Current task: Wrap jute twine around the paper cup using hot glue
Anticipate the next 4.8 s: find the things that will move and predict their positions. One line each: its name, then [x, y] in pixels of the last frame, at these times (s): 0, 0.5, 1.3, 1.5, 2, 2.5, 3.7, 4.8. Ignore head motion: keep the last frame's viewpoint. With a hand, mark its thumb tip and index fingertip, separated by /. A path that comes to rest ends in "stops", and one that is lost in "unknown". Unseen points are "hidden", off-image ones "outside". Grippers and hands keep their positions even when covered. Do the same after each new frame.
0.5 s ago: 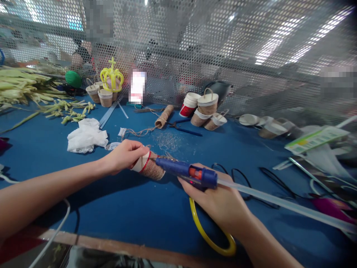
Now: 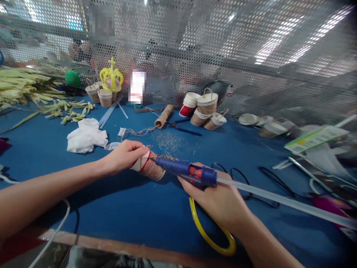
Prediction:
blue hot glue gun: [189, 171] [190, 166] [191, 168] [191, 163] [189, 174] [184, 181] [191, 175] [193, 162]
right hand: [197, 176]/[199, 185] [198, 170]/[197, 179] [195, 173]/[194, 182] [199, 169]/[195, 177] [194, 178]/[198, 186] [193, 186]/[197, 193] [196, 179]/[202, 186] [199, 169]/[191, 171]

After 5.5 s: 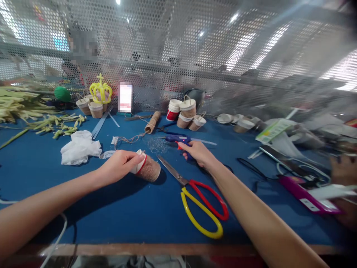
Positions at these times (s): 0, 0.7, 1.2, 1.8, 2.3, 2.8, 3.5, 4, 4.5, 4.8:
twine-wrapped paper cup: [147, 167] [150, 169] [150, 169] [150, 169] [158, 179] [161, 201] [148, 176] [148, 180] [150, 184] [149, 178]
loose jute twine strand: [130, 140] [131, 140] [130, 139] [132, 139] [133, 139] [140, 139] [141, 143] [138, 146] [139, 146] [141, 141]
left hand: [158, 157]/[153, 171] [161, 166]/[149, 176] [162, 169]/[149, 178] [161, 168]/[148, 176] [162, 168]/[150, 179] [167, 189]/[154, 197] [159, 161]/[146, 174] [160, 161]/[148, 175] [161, 160]/[156, 174] [159, 151]/[158, 166]
right hand: [191, 144]/[196, 151] [161, 143]/[159, 160] [160, 143]/[161, 149] [166, 146]/[165, 157] [174, 144]/[173, 163] [177, 137]/[162, 145] [189, 132]/[171, 137] [171, 162]/[166, 153] [174, 151]/[171, 153] [173, 152]/[174, 177]

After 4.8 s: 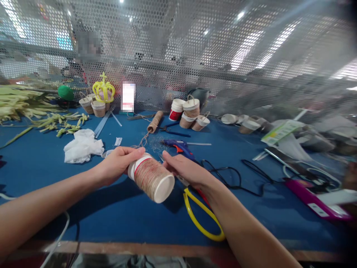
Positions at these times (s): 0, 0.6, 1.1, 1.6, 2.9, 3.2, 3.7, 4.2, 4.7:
twine-wrapped paper cup: [151, 178] [155, 191] [152, 178] [151, 177] [158, 178] [158, 178] [158, 179] [150, 164] [151, 162]
left hand: [162, 151]/[160, 166] [167, 168]/[159, 184] [166, 166]/[153, 175] [161, 163]/[153, 173] [164, 171]/[153, 179] [164, 172]/[154, 181] [164, 170]/[154, 179] [160, 154]/[157, 161] [159, 167]/[166, 160]
right hand: [176, 153]/[176, 177] [169, 165]/[164, 162] [171, 157]/[170, 158] [173, 156]/[171, 158] [171, 158]/[170, 161] [170, 159]/[170, 162] [170, 157]/[169, 159] [168, 157]/[165, 159] [168, 158]/[167, 157]

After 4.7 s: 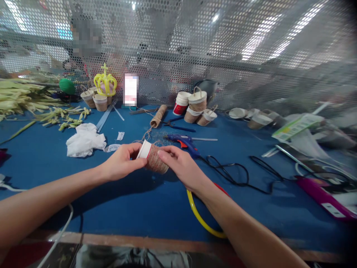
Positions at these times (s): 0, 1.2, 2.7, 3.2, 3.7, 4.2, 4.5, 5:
twine-wrapped paper cup: [153, 157] [154, 157] [157, 174] stops
left hand: [162, 162]/[170, 155] [162, 163]/[172, 157] [165, 182]/[170, 179] [166, 179]/[170, 175] [168, 179]/[171, 175] [169, 178]/[172, 174] [166, 172]/[168, 176] [165, 170]/[166, 176]

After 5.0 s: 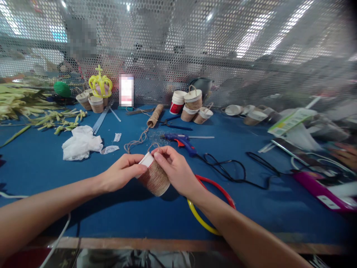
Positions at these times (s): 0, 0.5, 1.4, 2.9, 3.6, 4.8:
twine-wrapped paper cup: [154, 176] [153, 175] [159, 182] [154, 165] stops
blue hot glue gun: [182, 141] [182, 141] [182, 141] [192, 152] [188, 164] [189, 164]
left hand: [162, 171]/[163, 176] [165, 169]/[164, 175] [171, 185]/[169, 191] [165, 171]/[167, 169] [165, 169]/[168, 166] [163, 171]/[165, 165]
right hand: [168, 154]/[167, 156] [168, 155]/[167, 157] [154, 160]/[156, 160] [196, 163]/[211, 176] [192, 173]/[193, 175] [192, 172]/[195, 178]

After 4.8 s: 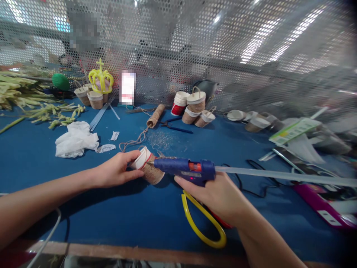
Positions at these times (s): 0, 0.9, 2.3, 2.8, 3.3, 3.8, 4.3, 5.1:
blue hot glue gun: [187, 168] [188, 160] [184, 163] [186, 161] [185, 165] [182, 174] [188, 169] [189, 162]
right hand: [190, 177]/[192, 184] [192, 168]/[202, 183] [193, 168]/[190, 174] [191, 168]/[195, 180] [193, 171]/[186, 171] [187, 179]/[190, 184] [192, 174]/[190, 180] [193, 169]/[194, 178]

